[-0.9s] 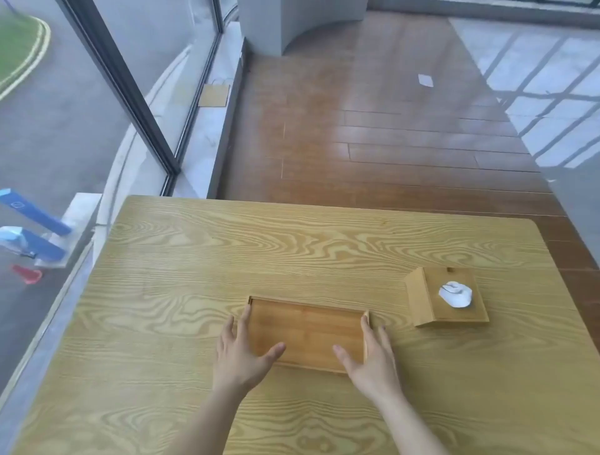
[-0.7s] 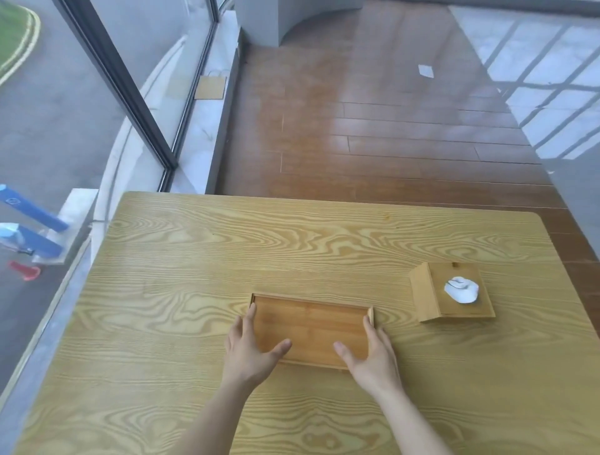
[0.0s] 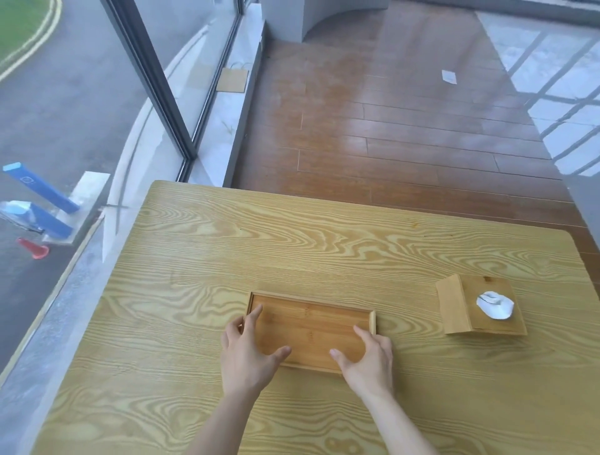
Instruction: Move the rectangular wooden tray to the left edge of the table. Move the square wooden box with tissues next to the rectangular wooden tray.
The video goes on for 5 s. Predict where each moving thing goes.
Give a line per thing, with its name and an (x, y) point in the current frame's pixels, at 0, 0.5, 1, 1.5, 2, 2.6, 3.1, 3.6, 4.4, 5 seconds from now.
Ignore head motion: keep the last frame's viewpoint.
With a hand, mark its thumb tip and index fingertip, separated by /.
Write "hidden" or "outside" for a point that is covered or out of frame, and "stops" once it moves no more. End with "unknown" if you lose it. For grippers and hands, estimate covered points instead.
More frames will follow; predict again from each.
rectangular wooden tray: (310, 333) (221, 318) (135, 324) (128, 325) (138, 318) (139, 314) (127, 316) (134, 306) stops
left hand: (288, 346)/(256, 303) (190, 338)/(151, 319) (104, 362)/(75, 369) (98, 366)/(62, 373) (129, 364)/(96, 341) (125, 358)/(93, 337) (115, 345)/(83, 320) (174, 289)/(145, 248) (462, 310)/(427, 262) (503, 318)/(450, 283)
right hand: (332, 352)/(355, 328) (243, 313)/(261, 289) (137, 286)/(154, 267) (119, 288)/(132, 265) (144, 333)/(146, 294) (139, 325)/(140, 288) (129, 322)/(150, 272) (206, 302)/(237, 253) (497, 322)/(514, 294) (510, 320)/(514, 309)

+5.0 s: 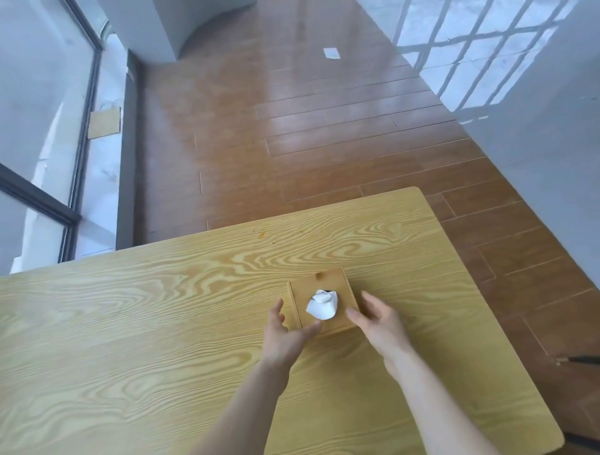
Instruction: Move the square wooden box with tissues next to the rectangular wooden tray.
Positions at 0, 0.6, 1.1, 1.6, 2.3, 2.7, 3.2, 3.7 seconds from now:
square wooden tissue box: (322, 304) (319, 305) (241, 298) (77, 322) outside outside outside outside
left hand: (322, 321)/(282, 295) (322, 329)/(290, 298) (233, 332)/(206, 297) (32, 362)/(13, 325) outside outside outside outside
right hand: (344, 314)/(359, 293) (341, 315)/(342, 297) (259, 311)/(266, 292) (73, 335)/(104, 309) outside outside outside outside

